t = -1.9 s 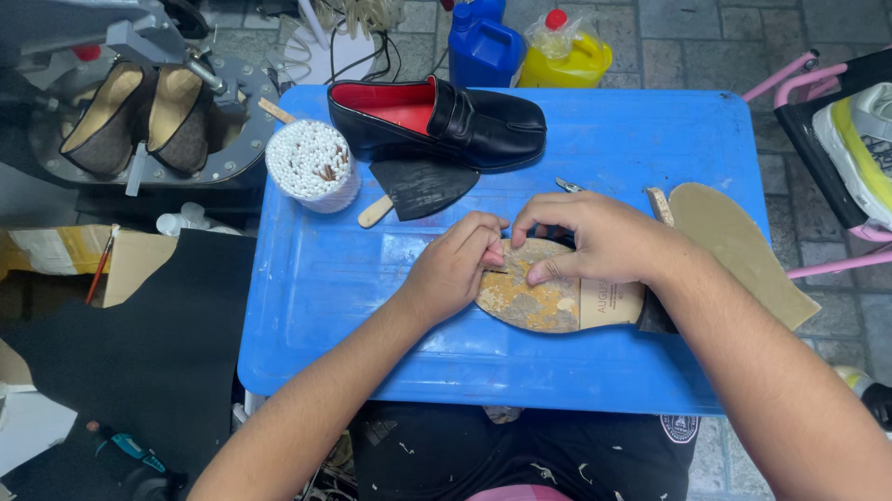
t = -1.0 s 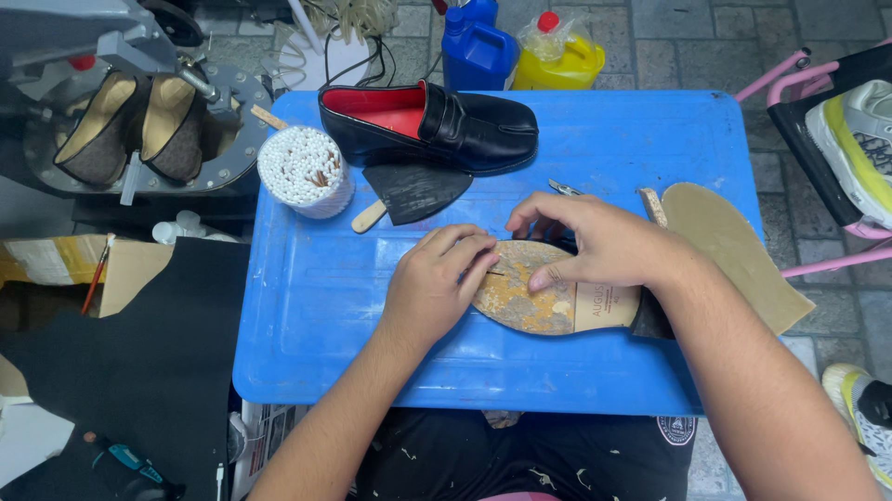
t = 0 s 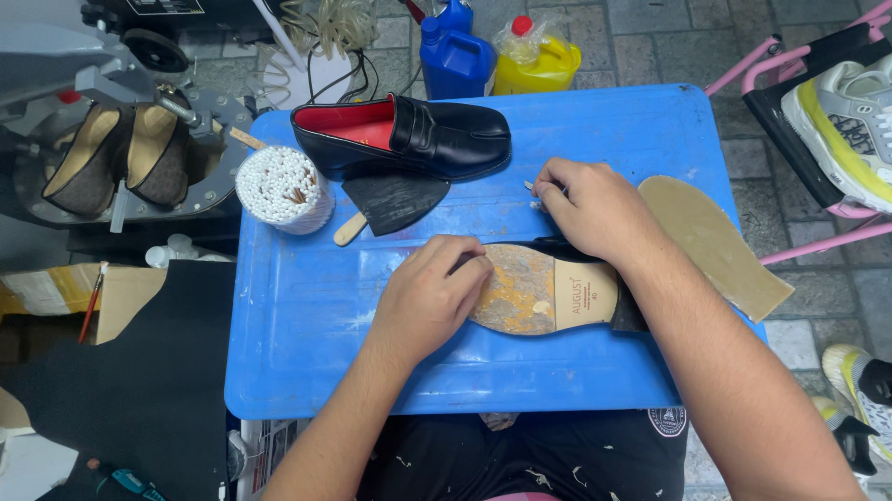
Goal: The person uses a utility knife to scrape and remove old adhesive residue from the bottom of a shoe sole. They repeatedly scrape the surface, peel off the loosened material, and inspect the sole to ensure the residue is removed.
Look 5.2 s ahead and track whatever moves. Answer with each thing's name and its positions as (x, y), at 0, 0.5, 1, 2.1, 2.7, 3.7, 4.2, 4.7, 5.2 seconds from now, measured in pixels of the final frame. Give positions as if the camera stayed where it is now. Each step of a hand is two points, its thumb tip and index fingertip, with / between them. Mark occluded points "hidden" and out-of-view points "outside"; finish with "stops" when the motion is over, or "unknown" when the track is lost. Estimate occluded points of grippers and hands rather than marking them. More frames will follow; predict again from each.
left hand: (487, 279)/(482, 268) (493, 290)/(490, 281) (494, 292)/(492, 279) (487, 295)/(492, 271) (491, 281)/(505, 278) (489, 278)/(487, 265) (489, 278)/(489, 270) (473, 239)/(469, 240) (484, 271)/(482, 256)
right hand: (540, 186)/(539, 189) (540, 190)/(541, 192) (542, 193)/(541, 191) (539, 195)/(544, 194) (537, 199)/(542, 196) stops

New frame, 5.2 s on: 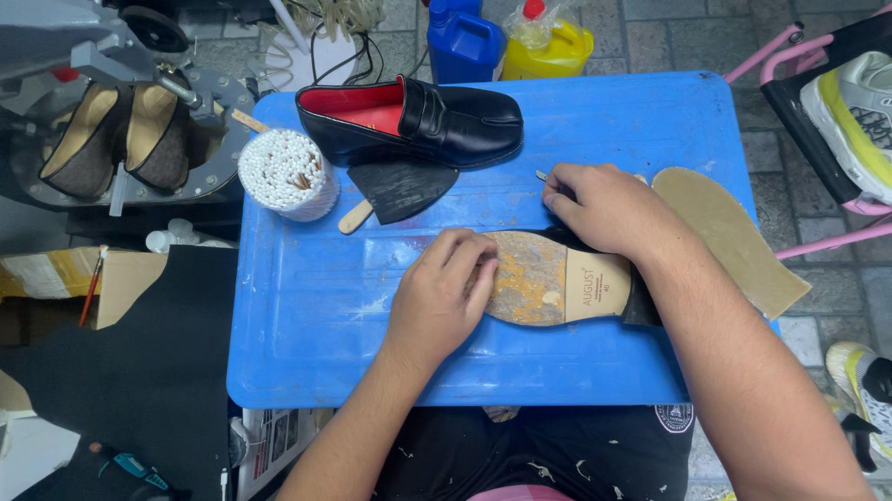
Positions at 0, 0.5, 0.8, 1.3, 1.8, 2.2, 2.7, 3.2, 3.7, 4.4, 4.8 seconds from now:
black loafer with worn tan sole: (567, 281) (569, 284) (570, 283) (569, 284) (571, 282) (570, 283) (570, 284) (576, 272) (576, 264) (572, 272) (569, 269)
left hand: (492, 264)/(490, 249) (502, 264)/(492, 259) (501, 257)/(491, 257) (498, 264)/(487, 254) (482, 254)/(480, 234) (499, 261)/(518, 224) (501, 261)/(501, 251) (491, 246)/(499, 237) (488, 235)/(495, 226) (508, 237)/(501, 233) (496, 227)/(497, 220)
right hand: (546, 197)/(549, 191) (544, 196)/(545, 189) (547, 198)/(546, 191) (544, 198)/(549, 193) (545, 199)/(550, 194) (547, 201)/(549, 196) (551, 196)/(553, 192) (575, 197)/(580, 176) (575, 199)/(583, 173) (570, 208)/(580, 183) (568, 204)/(582, 176)

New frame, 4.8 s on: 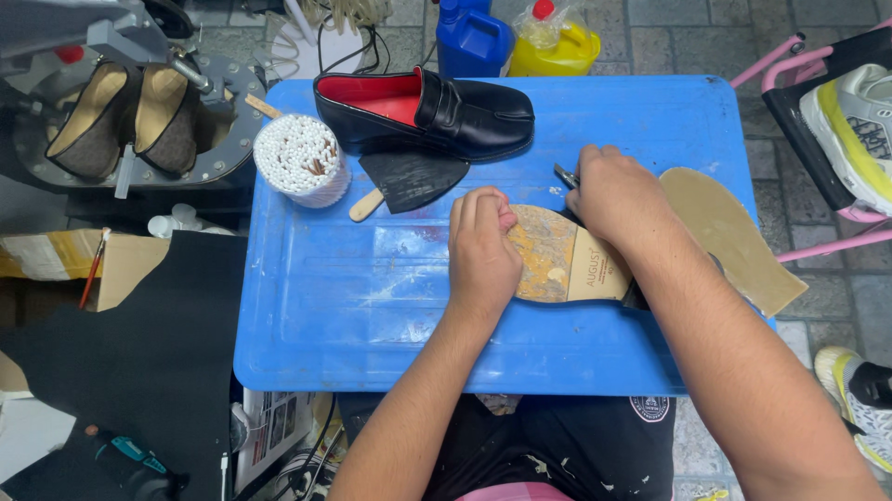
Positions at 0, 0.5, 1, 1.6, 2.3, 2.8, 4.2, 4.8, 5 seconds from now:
red utility knife: (567, 177) (567, 177) (567, 177) (567, 177) (567, 177) (567, 177) (567, 177) (567, 177) (584, 164)
left hand: (503, 217)/(505, 210) (478, 188)/(485, 194) (518, 231)/(511, 219) (513, 242)/(503, 242) (530, 253)/(526, 239) (524, 270)/(530, 248) (563, 259)/(560, 249) (581, 293)/(583, 283) (575, 283)/(575, 267)

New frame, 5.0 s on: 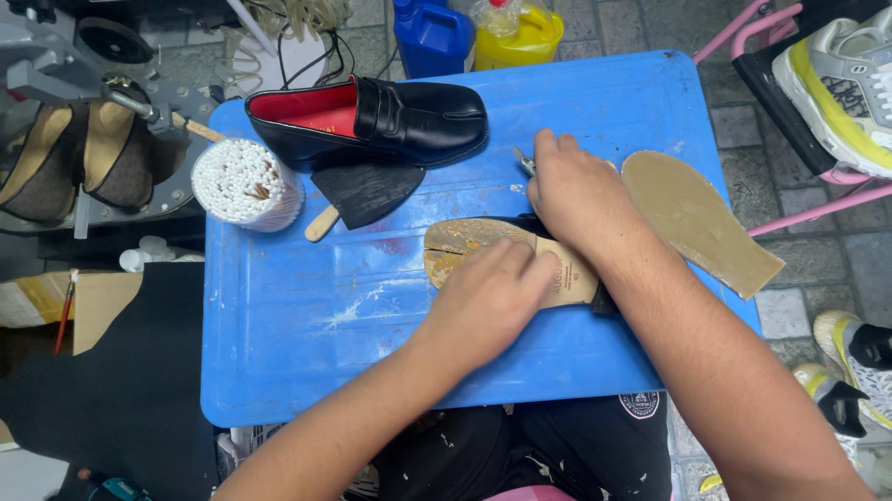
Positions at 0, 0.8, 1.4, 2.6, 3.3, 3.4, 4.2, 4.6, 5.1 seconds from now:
black loafer with worn tan sole: (537, 264) (542, 266) (536, 262) (544, 259) (543, 260) (544, 261) (542, 260) (539, 263) (548, 244)
red utility knife: (528, 166) (596, 200) (568, 206) (554, 198) (572, 205) (573, 211) (564, 214) (566, 207) (563, 190)
left hand: (537, 287)/(535, 271) (471, 205)/(480, 212) (432, 204)/(445, 187) (437, 188)/(450, 191) (434, 190)/(447, 189) (434, 191)/(446, 192) (434, 189)/(446, 191) (416, 183)/(450, 214) (485, 243)/(476, 212)
right hand: (538, 183)/(548, 160) (557, 243)/(538, 218) (519, 233)/(519, 217) (502, 219)/(504, 203) (518, 243)/(523, 231) (515, 241)/(522, 230) (511, 249)/(513, 230) (516, 246)/(520, 231) (508, 217)/(523, 212)

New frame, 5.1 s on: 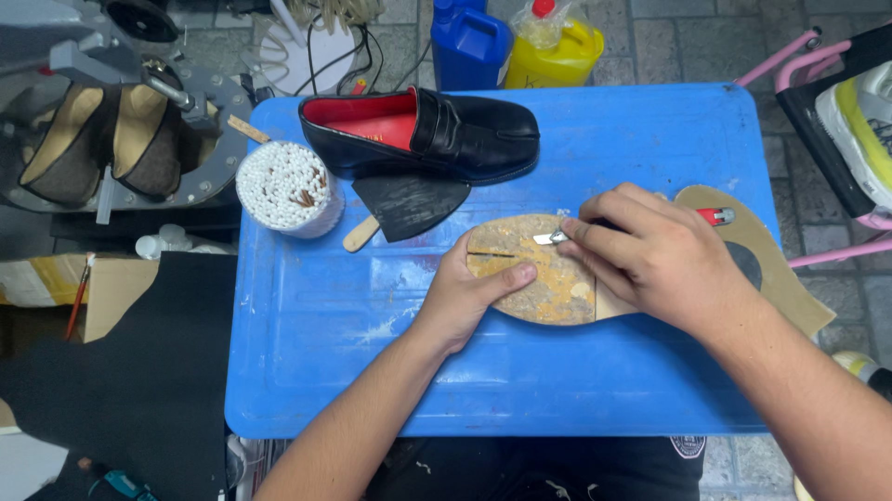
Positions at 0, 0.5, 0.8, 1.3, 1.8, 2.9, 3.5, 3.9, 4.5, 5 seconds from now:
black loafer with worn tan sole: (596, 273) (602, 266) (601, 264) (610, 274) (607, 267) (606, 258) (590, 260) (592, 267) (582, 285) (585, 287)
red utility knife: (634, 227) (616, 230) (632, 216) (587, 211) (614, 216) (591, 214) (641, 169) (607, 207) (582, 201) (582, 201)
left hand: (532, 268)/(519, 232) (531, 262)/(521, 226) (531, 259)/(523, 225) (540, 270)/(531, 232) (538, 264)/(533, 231) (536, 260)/(527, 226) (522, 255)/(493, 206) (522, 262)/(484, 206) (542, 271)/(537, 256) (530, 270)/(520, 262)
right hand: (564, 246)/(581, 242) (548, 231)/(555, 212) (569, 254)/(565, 228) (538, 256)/(531, 230) (562, 259)/(546, 229) (536, 253)/(529, 227) (606, 173)/(615, 155) (613, 213)/(600, 196) (602, 210)/(597, 200) (602, 212)/(595, 203)

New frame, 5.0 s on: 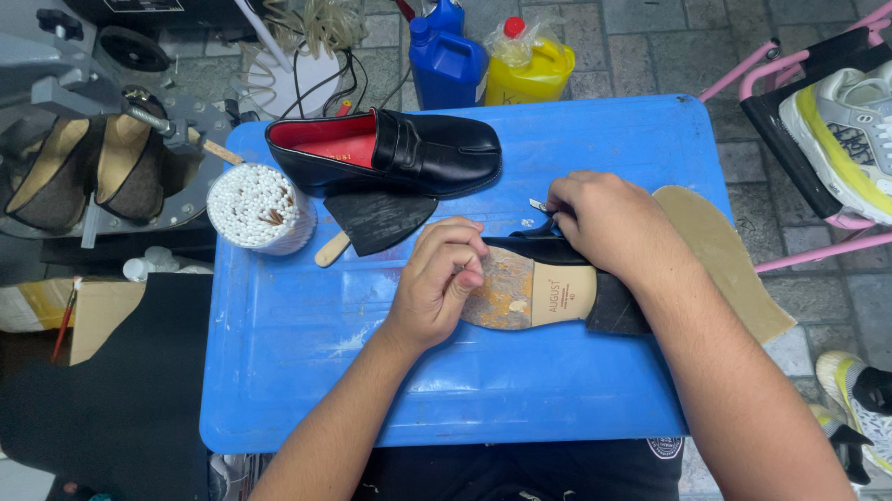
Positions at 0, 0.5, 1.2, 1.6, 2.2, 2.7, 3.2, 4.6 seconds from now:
left hand: (490, 274)/(480, 266) (493, 276)/(500, 256) (506, 256)/(504, 242) (500, 262)/(510, 246) (520, 239)/(515, 240) (515, 244)/(507, 233) (489, 264)/(509, 252) (516, 268)/(513, 243)
right hand: (562, 218)/(556, 209) (565, 216)/(563, 210) (564, 214)/(561, 207) (546, 208)/(548, 195) (535, 209)/(528, 203) (533, 212)/(529, 205) (531, 217)/(528, 209) (539, 231)/(533, 222)

